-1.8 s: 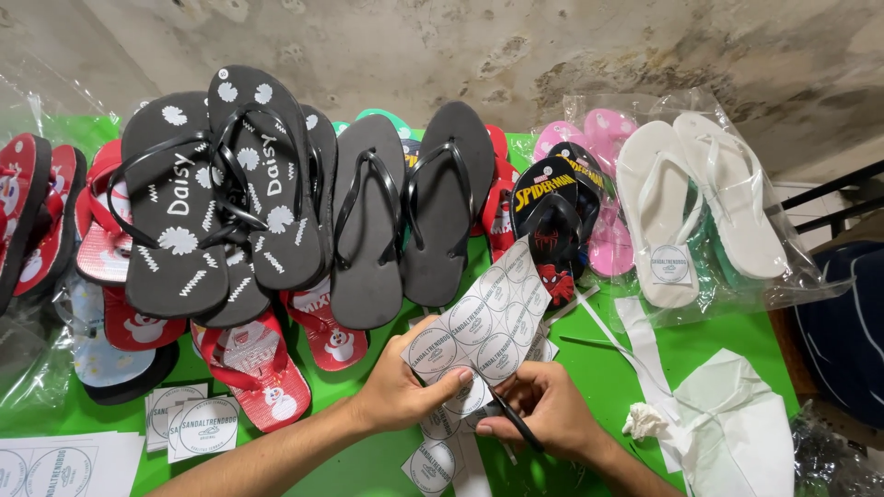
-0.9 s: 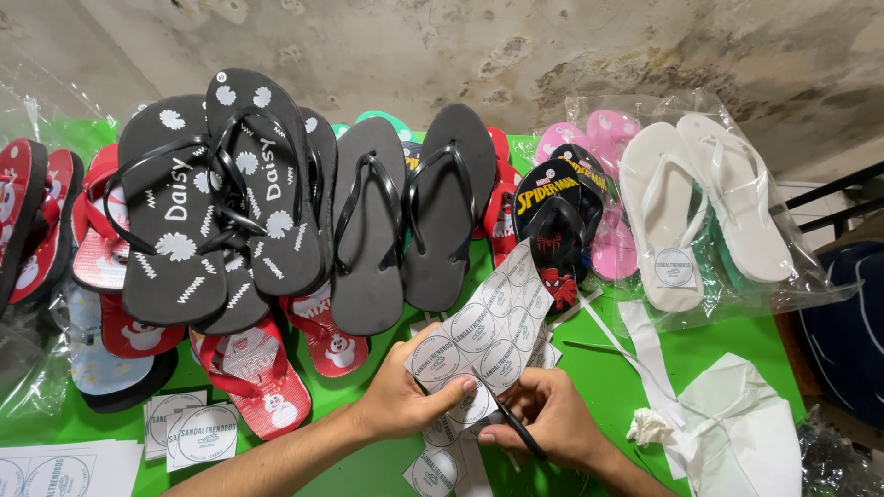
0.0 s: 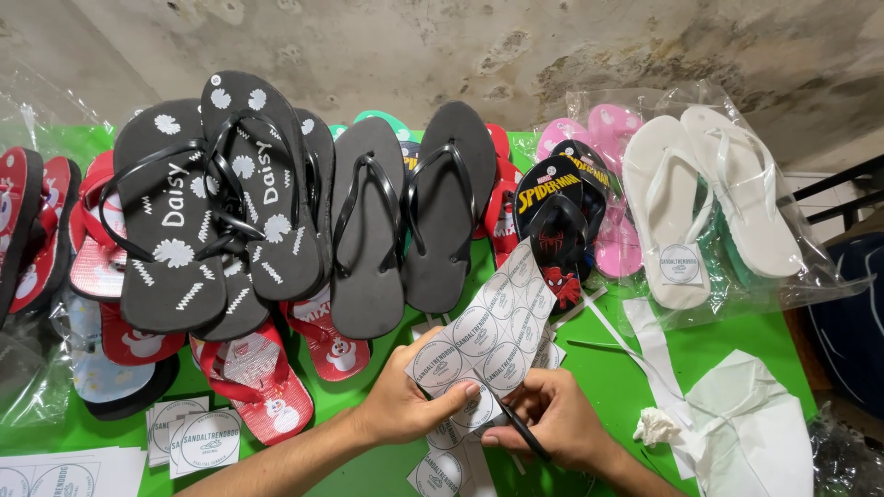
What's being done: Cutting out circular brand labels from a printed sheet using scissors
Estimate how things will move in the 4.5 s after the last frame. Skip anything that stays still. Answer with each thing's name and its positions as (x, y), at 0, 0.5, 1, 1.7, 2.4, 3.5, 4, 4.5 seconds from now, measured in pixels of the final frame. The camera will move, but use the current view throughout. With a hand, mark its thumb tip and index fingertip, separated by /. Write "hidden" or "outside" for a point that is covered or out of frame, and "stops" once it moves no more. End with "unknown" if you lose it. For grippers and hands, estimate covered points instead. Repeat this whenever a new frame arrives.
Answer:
printed sheet of circular labels: (485, 333) (492, 328) (498, 331) (457, 317) (443, 287) (434, 286) (443, 284) (442, 289)
black-handled scissors: (510, 416) (522, 418) (533, 419) (551, 383) (542, 409) (513, 415) stops
left hand: (476, 382)/(477, 358) (455, 368)/(469, 365) (469, 374)/(469, 376) (455, 364)/(450, 351) (460, 349)/(449, 350) (456, 346)/(457, 361) (466, 354)/(466, 351) (483, 366)/(475, 391)
right hand: (481, 443)/(498, 416) (490, 435)/(513, 411) (515, 424)/(550, 407) (518, 400)/(531, 375) (513, 431)/(520, 406) (487, 442)/(495, 416) (490, 433)/(500, 406) (486, 442)/(495, 410)

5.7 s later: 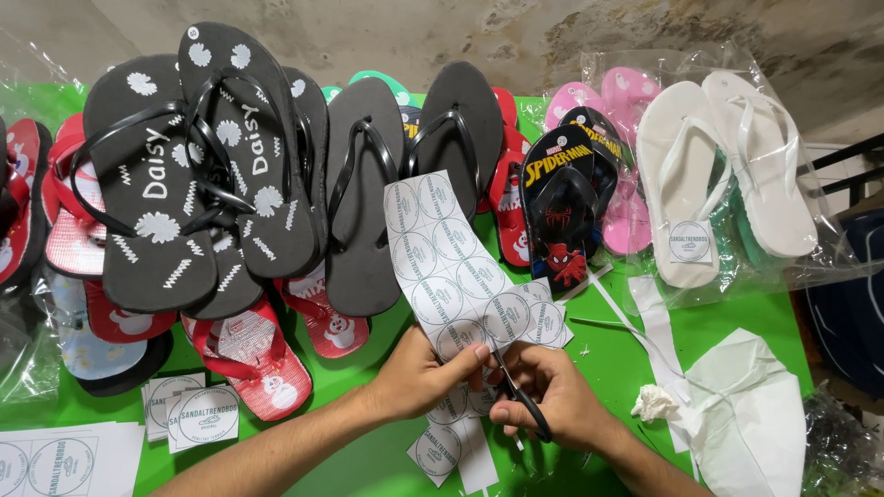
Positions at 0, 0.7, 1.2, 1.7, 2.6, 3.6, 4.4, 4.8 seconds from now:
left hand: (487, 347)/(481, 371) (485, 346)/(484, 368) (472, 336)/(458, 369) (463, 321)/(451, 358) (462, 321)/(455, 364) (470, 333)/(431, 368) (470, 330)/(459, 369) (463, 327)/(438, 354)

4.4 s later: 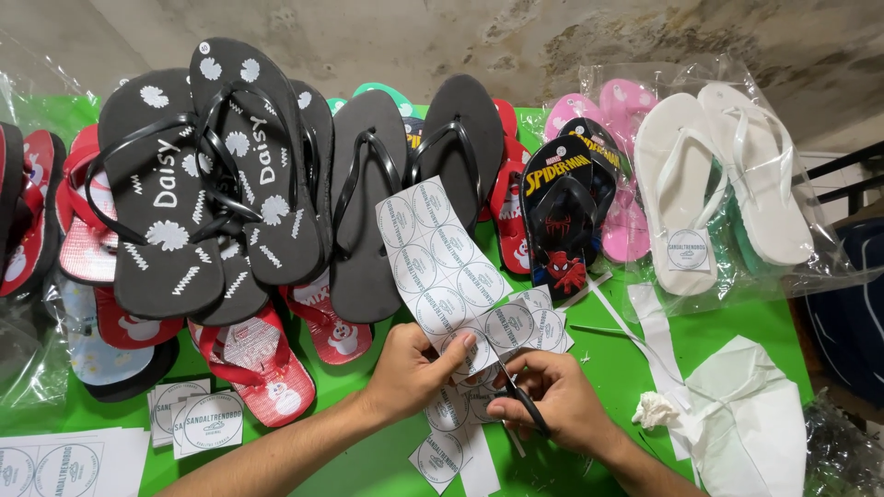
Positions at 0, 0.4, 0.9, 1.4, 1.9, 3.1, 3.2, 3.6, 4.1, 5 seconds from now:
left hand: (471, 337)/(460, 375) (465, 333)/(440, 361) (471, 338)/(456, 380) (471, 338)/(458, 378) (470, 337)/(455, 377) (460, 327)/(455, 340) (459, 327)/(463, 326) (466, 337)/(459, 350) (467, 340)/(445, 359) (468, 343)/(444, 362)

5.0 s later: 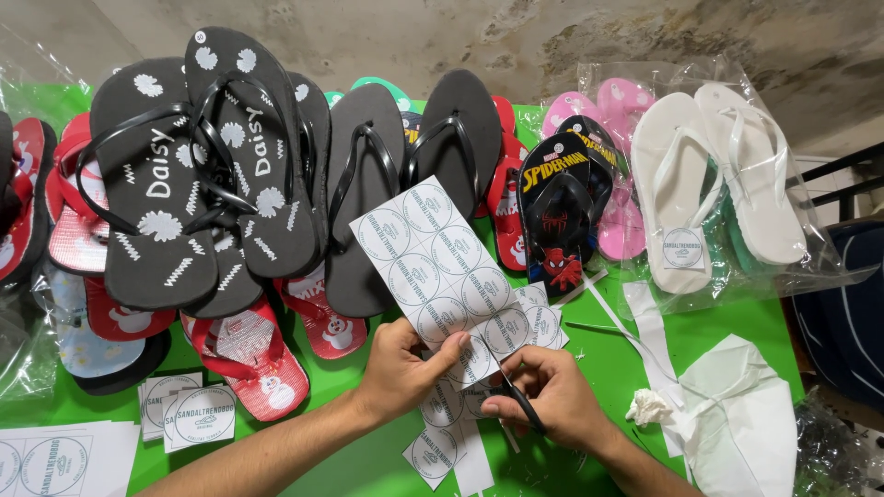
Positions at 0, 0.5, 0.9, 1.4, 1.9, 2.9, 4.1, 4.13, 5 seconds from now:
black-handled scissors: (507, 385) (507, 385) (509, 386) (510, 387) (511, 388) (511, 388) (513, 404) (513, 404) (514, 395)
left hand: (464, 338)/(439, 358) (463, 338)/(442, 356) (466, 340)/(447, 358) (468, 342)/(462, 348) (468, 342)/(460, 350) (469, 344)/(458, 360) (456, 341)/(424, 364) (455, 341)/(430, 360) (463, 348)/(466, 329)
right hand: (482, 410)/(501, 389) (482, 409)/(502, 389) (483, 411)/(506, 389) (483, 411)/(501, 392) (482, 410)/(497, 393) (483, 412)/(508, 399) (485, 429)/(494, 385) (485, 430)/(489, 369) (486, 419)/(504, 387)

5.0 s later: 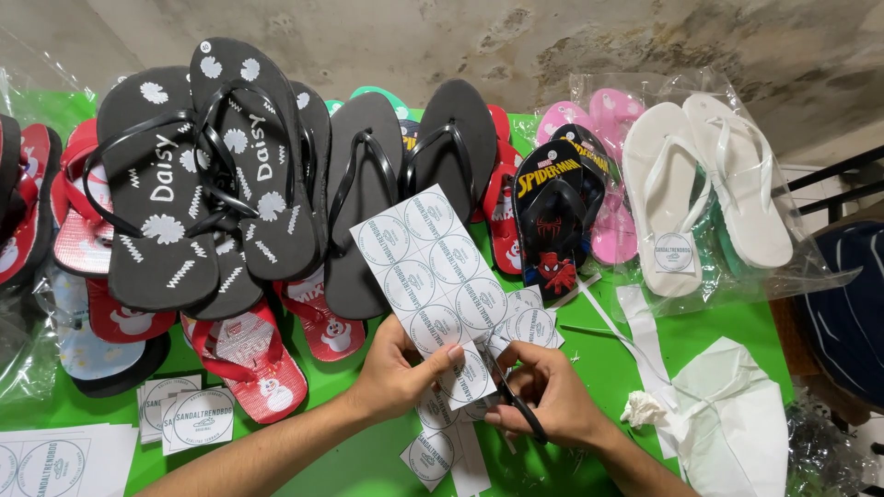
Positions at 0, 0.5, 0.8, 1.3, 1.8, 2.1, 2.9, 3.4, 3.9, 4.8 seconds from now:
printed sheet of circular labels: (431, 279) (445, 289) (450, 288) (445, 293) (443, 295) (444, 299) stops

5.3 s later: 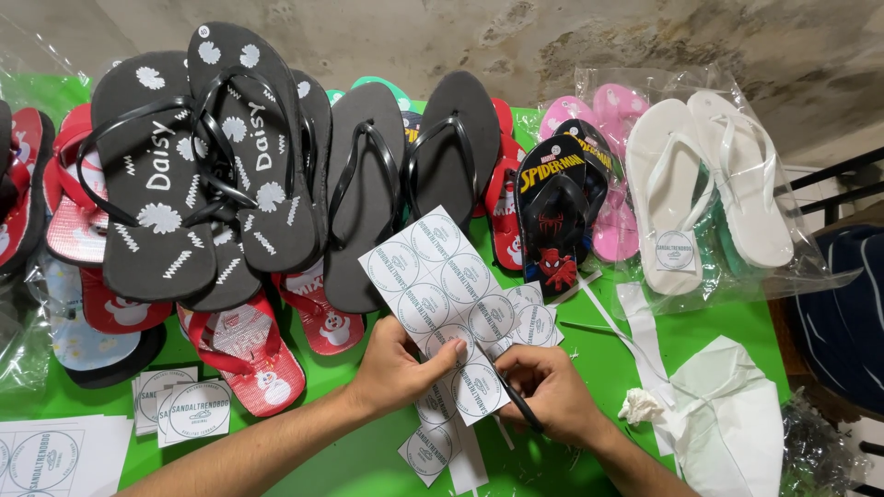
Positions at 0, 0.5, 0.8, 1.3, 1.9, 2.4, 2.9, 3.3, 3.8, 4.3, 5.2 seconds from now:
printed sheet of circular labels: (439, 297) (439, 296) (441, 298) (445, 302) (445, 302) (445, 302) (448, 306) stops
left hand: (461, 341)/(463, 331) (461, 342)/(464, 330) (464, 344)/(468, 332) (467, 346)/(472, 338) (467, 348)/(471, 335) (466, 348)/(472, 335) (472, 356)/(475, 341) (473, 355)/(474, 340) (471, 355)/(473, 344) (462, 345)/(464, 341) (462, 341)/(448, 362)

